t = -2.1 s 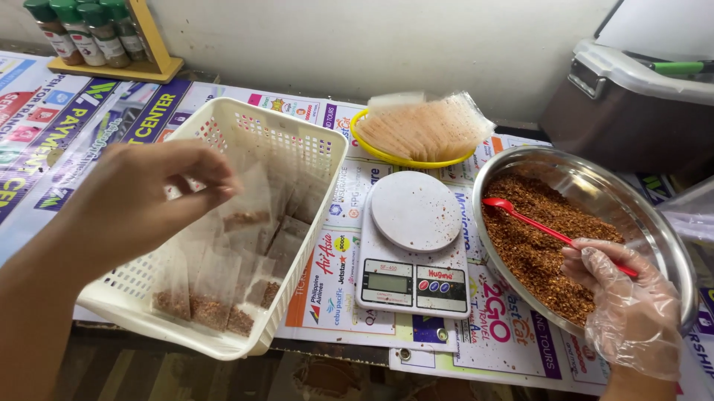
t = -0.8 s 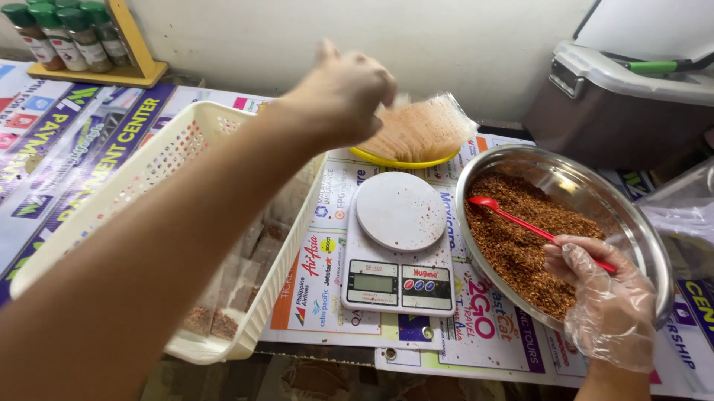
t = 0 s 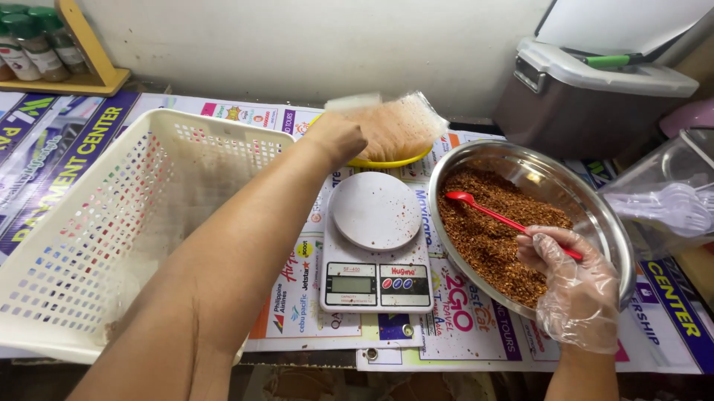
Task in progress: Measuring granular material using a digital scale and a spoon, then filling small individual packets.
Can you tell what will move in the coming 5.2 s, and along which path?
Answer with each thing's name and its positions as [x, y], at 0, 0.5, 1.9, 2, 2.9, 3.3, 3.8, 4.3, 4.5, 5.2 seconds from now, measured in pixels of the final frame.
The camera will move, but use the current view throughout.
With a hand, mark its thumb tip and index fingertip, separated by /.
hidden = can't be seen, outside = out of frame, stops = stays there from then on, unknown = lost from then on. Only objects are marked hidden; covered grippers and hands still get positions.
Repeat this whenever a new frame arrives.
red plastic spoon: [508, 222] [506, 223] [512, 226] [513, 225] [530, 225] [522, 238] [454, 254] [456, 257] [473, 256] [474, 248]
small clear plastic packet: hidden hidden [390, 186] [391, 184] [396, 191] [397, 201] [403, 238] [410, 235] [407, 231] [411, 236]
left hand: [341, 141]/[342, 154] [346, 136]/[344, 152] [397, 196]/[406, 171] [396, 197]/[400, 192] [370, 200]/[359, 203] [374, 211]/[366, 214] [391, 265]/[384, 231] [389, 263]/[395, 241] [386, 251]/[393, 224] [404, 247]/[363, 240]
right hand: [559, 265]/[539, 234] [544, 249]/[534, 234] [547, 257]/[547, 237] [546, 252]/[546, 236] [575, 234]/[572, 235] [590, 271]/[573, 257] [500, 271]/[485, 258] [511, 282]/[494, 262] [531, 286]/[514, 268] [536, 256]/[519, 251]

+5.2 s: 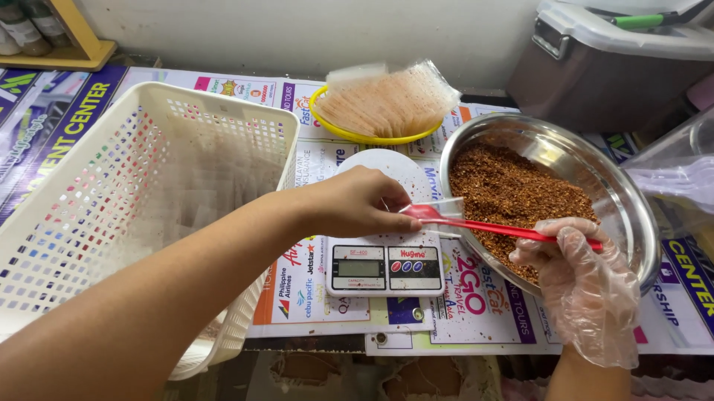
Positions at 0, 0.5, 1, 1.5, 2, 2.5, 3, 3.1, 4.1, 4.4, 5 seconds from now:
red plastic spoon: [496, 228] [586, 247] [532, 233] [537, 209] [570, 206] [580, 208] [588, 208] [588, 214] [544, 210] [569, 210] [571, 215]
small clear plastic packet: [427, 216] [403, 196] [403, 192] [402, 191] [403, 190] [404, 193] [405, 199] [405, 199] [406, 203] [404, 197] [406, 197]
left hand: [420, 227]/[375, 220] [391, 221]/[395, 183] [391, 217]/[393, 177] [376, 212]/[388, 178] [377, 214]/[386, 180] [385, 219]/[390, 184] [383, 223]/[388, 189] [382, 224]/[387, 189] [381, 224]/[384, 192] [384, 222]/[389, 186] [388, 224]/[393, 188]
right hand: [567, 236]/[547, 231] [651, 260]/[639, 260] [551, 242]/[550, 232] [554, 213]/[549, 206] [605, 211]/[591, 207] [641, 213]/[609, 211] [637, 212]/[613, 212] [639, 222]/[627, 222] [585, 212]/[569, 208] [622, 214]/[600, 211] [633, 220]/[605, 217]

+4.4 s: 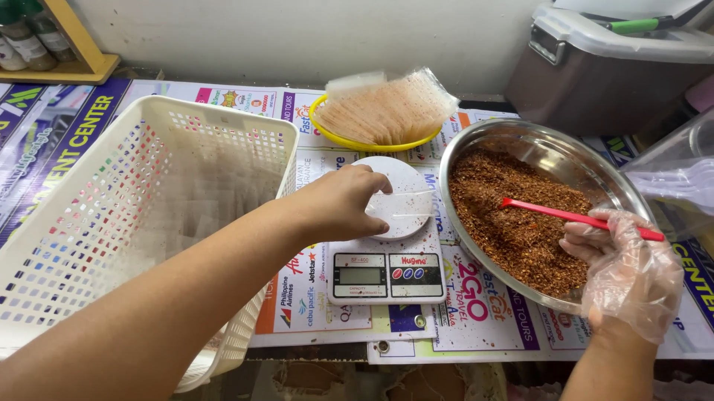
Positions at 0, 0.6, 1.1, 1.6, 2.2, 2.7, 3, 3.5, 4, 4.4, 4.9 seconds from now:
red plastic spoon: [569, 216] [571, 221] [514, 217] [478, 225] [469, 212] [456, 227] [492, 280] [481, 269] [529, 223] [532, 204] [504, 198]
small clear plastic packet: [404, 205] [406, 206] [412, 216] [405, 209] [395, 203] [391, 207] [392, 222] [391, 221] [380, 182] [387, 177] [382, 186]
left hand: [384, 231]/[389, 194] [388, 233]/[392, 196] [394, 239]/[403, 201] [385, 230]/[397, 208] [361, 215]/[379, 200] [363, 202]/[379, 175] [361, 200]/[378, 181] [350, 206]/[375, 198] [368, 176]/[366, 192] [366, 177]/[350, 192] [384, 173]/[384, 184]
right hand: [622, 220]/[599, 217] [633, 226]/[605, 223] [580, 214]/[554, 212] [524, 247]/[513, 231] [507, 235]/[502, 215] [484, 247]/[487, 235] [527, 300]/[524, 292] [512, 297]/[513, 285] [585, 263]/[581, 250] [560, 218]/[561, 209] [540, 230]/[533, 215]

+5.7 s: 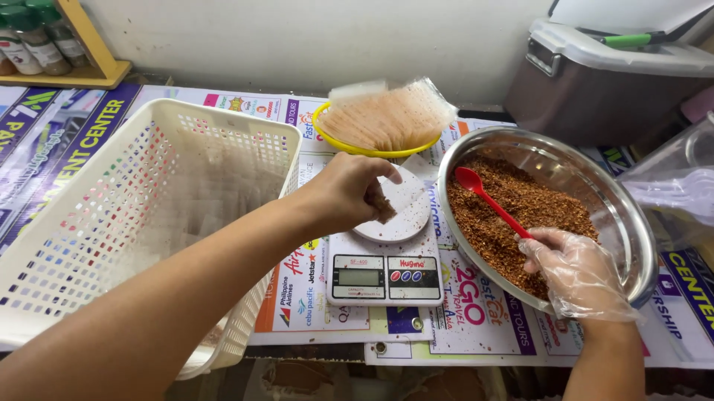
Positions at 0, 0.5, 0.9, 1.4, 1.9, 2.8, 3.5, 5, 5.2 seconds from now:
small clear plastic packet: [399, 190] [390, 195] [382, 196] [388, 182] [383, 180] [406, 178] [406, 178] [408, 170] [418, 161]
left hand: [376, 217]/[399, 189] [390, 202]/[387, 198] [388, 201]/[389, 200] [379, 189]/[369, 194] [385, 185]/[380, 190] [404, 193]/[407, 175] [399, 201]/[409, 171] [397, 169]/[392, 170] [424, 173]/[402, 175]

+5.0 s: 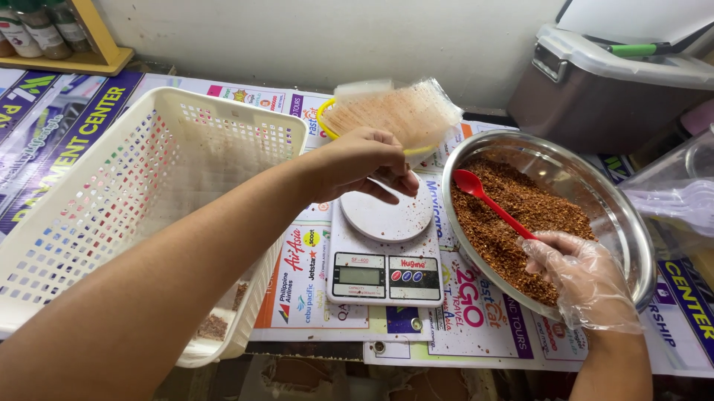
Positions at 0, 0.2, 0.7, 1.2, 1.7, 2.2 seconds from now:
small clear plastic packet: [415, 169] [426, 160] [416, 161] [414, 148] [413, 146] [397, 144]
left hand: [403, 168]/[399, 169] [431, 173]/[409, 174] [398, 183]/[405, 137] [410, 170]/[426, 162] [423, 174]/[419, 175] [413, 148]/[410, 163]

